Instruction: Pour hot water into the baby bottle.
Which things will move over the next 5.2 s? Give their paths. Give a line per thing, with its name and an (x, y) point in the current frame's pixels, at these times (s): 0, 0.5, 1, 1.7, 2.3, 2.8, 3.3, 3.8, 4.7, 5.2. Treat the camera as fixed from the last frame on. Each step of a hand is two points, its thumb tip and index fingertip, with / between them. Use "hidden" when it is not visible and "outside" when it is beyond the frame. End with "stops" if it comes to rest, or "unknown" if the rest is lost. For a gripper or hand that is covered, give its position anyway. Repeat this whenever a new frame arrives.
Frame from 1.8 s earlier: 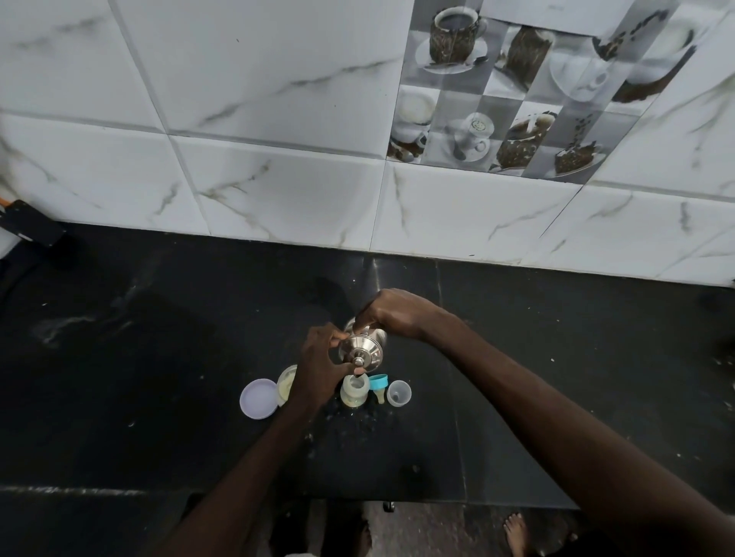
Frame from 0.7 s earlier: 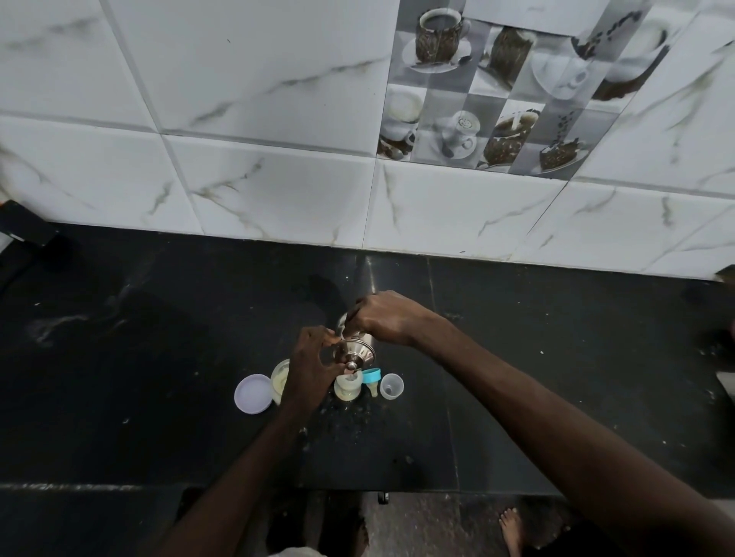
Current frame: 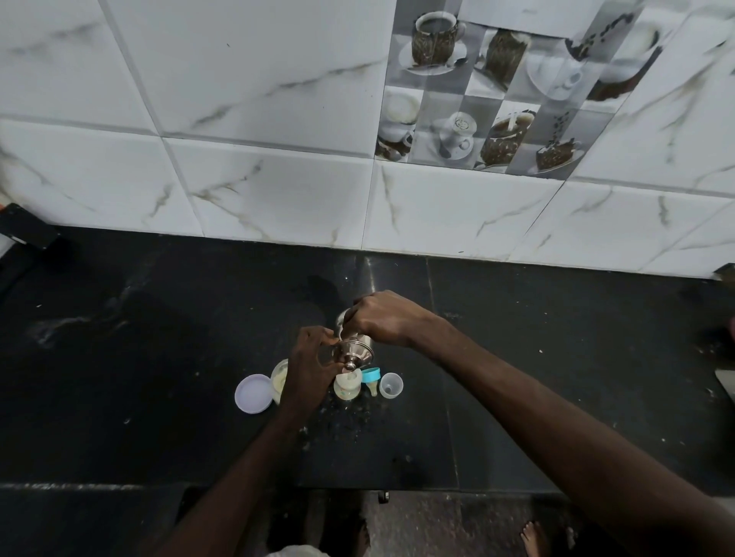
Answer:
small steel pot with lid: (355, 347) (355, 347) (354, 348) (354, 348) (353, 347) (354, 347) (360, 337) (364, 326) (324, 274) (320, 277)
left hand: (345, 366)/(332, 344) (346, 369)/(334, 344) (344, 370)/(334, 344) (343, 364)/(331, 341) (341, 364)/(332, 342) (342, 367)/(334, 341) (344, 355)/(337, 327) (363, 341)/(351, 306) (328, 283)/(325, 259) (314, 288)/(321, 262)
right hand: (358, 333)/(334, 333) (360, 332)/(336, 332) (360, 331)/(340, 331) (356, 334)/(337, 335) (352, 335)/(332, 334) (356, 330)/(336, 332) (369, 312)/(349, 314) (377, 309)/(368, 301) (375, 303)/(378, 289) (394, 368)/(392, 368)

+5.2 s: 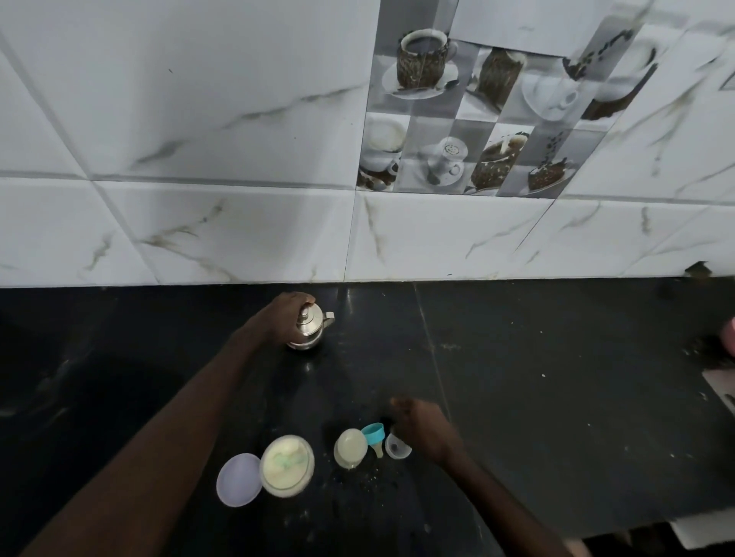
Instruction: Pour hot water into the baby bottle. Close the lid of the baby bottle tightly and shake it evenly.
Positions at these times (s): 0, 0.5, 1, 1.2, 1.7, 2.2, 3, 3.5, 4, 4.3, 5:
teal bottle ring with nipple: (373, 435) (372, 434) (375, 412) (388, 392) (366, 438) (349, 446) (349, 446) (351, 446) stops
left hand: (301, 342)/(304, 308) (294, 342)/(300, 310) (296, 342)/(299, 305) (298, 340)/(301, 291) (365, 476)/(336, 418) (360, 474)/(337, 430) (356, 464)/(345, 437) (357, 467)/(347, 435) (359, 467)/(351, 437) (359, 467)/(350, 438) (362, 461)/(353, 438)
right hand: (401, 427)/(399, 426) (372, 449)/(372, 418) (373, 424)/(381, 403) (385, 406)/(394, 383) (373, 442)/(363, 422) (361, 448)/(352, 432) (358, 456)/(349, 430) (361, 456)/(355, 430) (359, 455)/(368, 431) (362, 450)/(374, 436) (365, 459)/(356, 423)

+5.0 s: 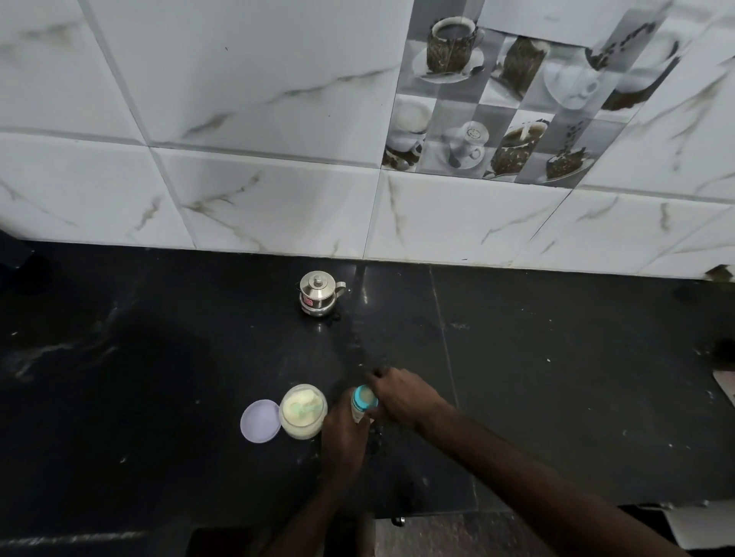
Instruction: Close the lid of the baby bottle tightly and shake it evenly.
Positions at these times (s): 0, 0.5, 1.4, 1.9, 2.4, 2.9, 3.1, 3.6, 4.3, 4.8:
baby bottle: (359, 411) (360, 412) (363, 414) (365, 413) (370, 414) (378, 399) (378, 394) (377, 386) (369, 388) (378, 392)
teal bottle ring with nipple: (365, 397) (362, 400) (364, 398) (369, 399) (371, 400) (381, 381) (381, 377) (383, 371) (376, 375) (386, 381)
clear plastic bottle cap: (400, 403) (400, 403) (400, 403) (400, 403) (400, 407) (389, 351) (385, 360) (388, 364) (380, 371) (391, 373)
left hand: (370, 414)/(363, 394) (368, 415)/(357, 394) (369, 409)/(358, 395) (376, 418)/(362, 396) (379, 422)/(364, 401) (392, 403)/(379, 386) (390, 396)/(377, 384) (390, 389)/(382, 374) (380, 394)/(379, 381) (389, 396)/(380, 379)
right hand: (373, 408)/(367, 378) (370, 409)/(374, 395) (369, 408)/(369, 385) (399, 402)/(399, 359) (395, 414)/(394, 393) (390, 359)/(396, 334) (388, 373)/(394, 336) (395, 379)/(378, 347) (390, 384)/(375, 362) (383, 385)/(402, 375)

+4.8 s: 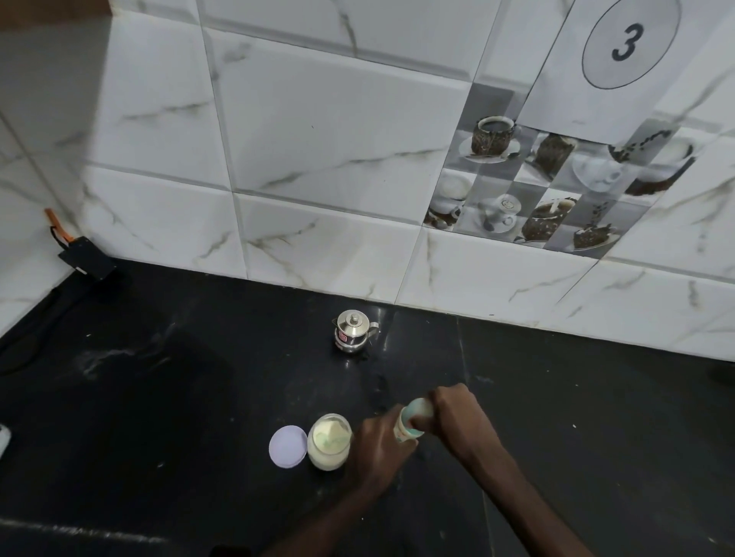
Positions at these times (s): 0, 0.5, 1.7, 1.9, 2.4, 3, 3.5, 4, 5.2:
baby bottle: (404, 431) (404, 433) (407, 447) (412, 444) (410, 438) (409, 435) (413, 437) (413, 428) (413, 418)
teal bottle ring with nipple: (413, 420) (412, 423) (416, 424) (422, 427) (416, 417) (418, 412) (428, 409) (439, 412) (444, 402)
clear plastic bottle cap: (420, 411) (418, 417) (418, 412) (428, 413) (420, 403) (421, 401) (435, 397) (451, 404) (457, 394)
left hand: (415, 435)/(407, 418) (415, 436)/(406, 422) (421, 448)/(404, 436) (427, 450)/(412, 427) (426, 440)/(405, 424) (424, 438)/(406, 420) (368, 431)/(382, 382) (356, 409)/(368, 376) (364, 381)/(375, 374)
right hand: (411, 422)/(430, 415) (423, 432)/(415, 412) (406, 441)/(419, 390) (412, 424)/(414, 384) (413, 440)/(417, 374) (404, 422)/(421, 381) (412, 420)/(437, 381) (414, 421)/(443, 389) (421, 402)/(455, 383)

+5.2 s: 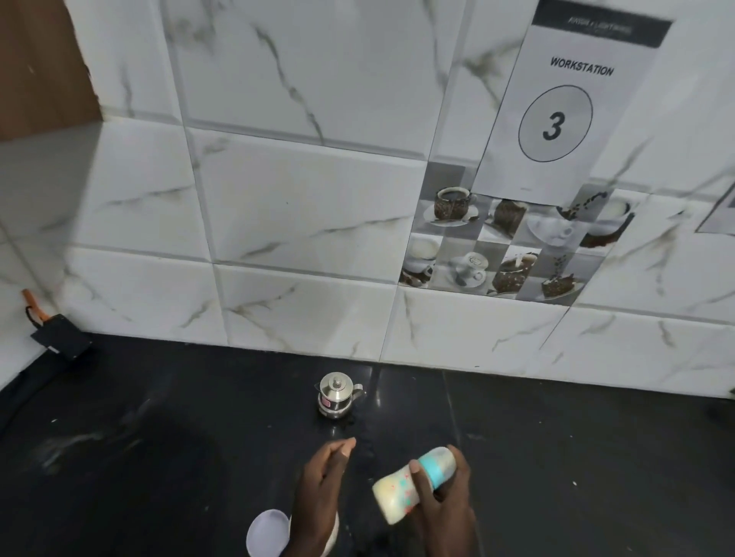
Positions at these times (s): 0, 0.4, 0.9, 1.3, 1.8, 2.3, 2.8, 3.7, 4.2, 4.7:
baby bottle: (399, 493) (383, 536) (382, 540) (397, 493) (386, 485) (379, 501) (377, 496) (397, 515) (395, 526) (403, 515)
teal bottle ring with nipple: (430, 472) (402, 496) (401, 497) (429, 471) (418, 456) (406, 466) (408, 465) (418, 478) (411, 485) (425, 474)
clear plastic bottle cap: (441, 463) (410, 478) (408, 479) (442, 462) (430, 445) (415, 453) (419, 451) (426, 462) (418, 468) (433, 459)
left hand: (346, 453)/(356, 445) (340, 456)/(351, 447) (339, 456)/(350, 449) (340, 454)/(352, 447) (336, 455)/(349, 449) (338, 451)/(350, 449) (328, 454)/(343, 450) (326, 457)/(338, 452) (349, 486)/(321, 457) (346, 500)/(316, 468)
right hand: (405, 474)/(439, 449) (387, 497)/(419, 455) (386, 499)/(416, 457) (407, 474)/(439, 449) (406, 456)/(432, 435) (393, 469)/(416, 444) (388, 469)/(418, 440) (402, 482)/(427, 447) (398, 490)/(421, 453) (413, 478)/(436, 446)

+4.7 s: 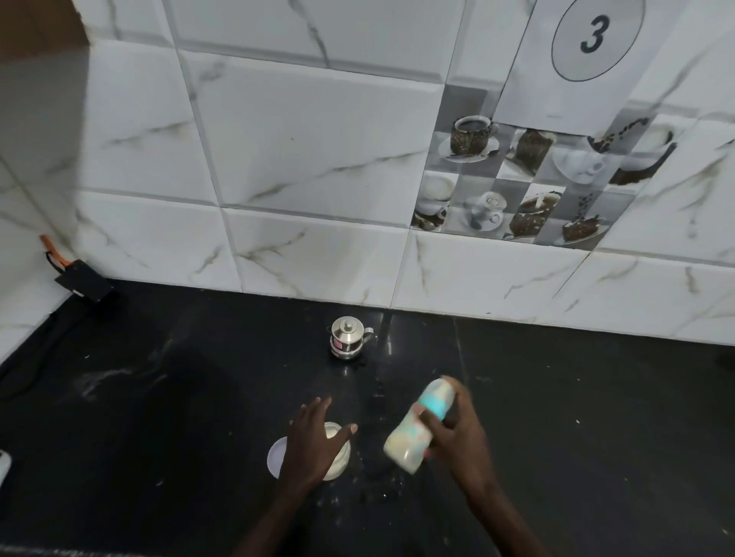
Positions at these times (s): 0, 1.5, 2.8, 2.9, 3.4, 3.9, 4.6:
baby bottle: (410, 440) (412, 432) (413, 441) (420, 421) (420, 418) (424, 429) (385, 457)
teal bottle ring with nipple: (432, 405) (439, 406) (436, 410) (450, 400) (451, 396) (443, 401) (393, 445)
clear plastic bottle cap: (440, 392) (448, 396) (444, 397) (461, 392) (462, 389) (451, 387) (396, 440)
left hand: (357, 427)/(329, 400) (392, 414)/(389, 397) (365, 397)/(378, 395) (364, 395)/(377, 394) (354, 396)/(367, 394) (354, 400)/(367, 396) (325, 409)/(336, 402)
right hand: (420, 408)/(444, 380) (423, 406)/(447, 387) (420, 411)/(440, 390) (429, 401)/(450, 388) (429, 403)/(451, 386) (424, 411)/(455, 373) (381, 462)/(392, 442)

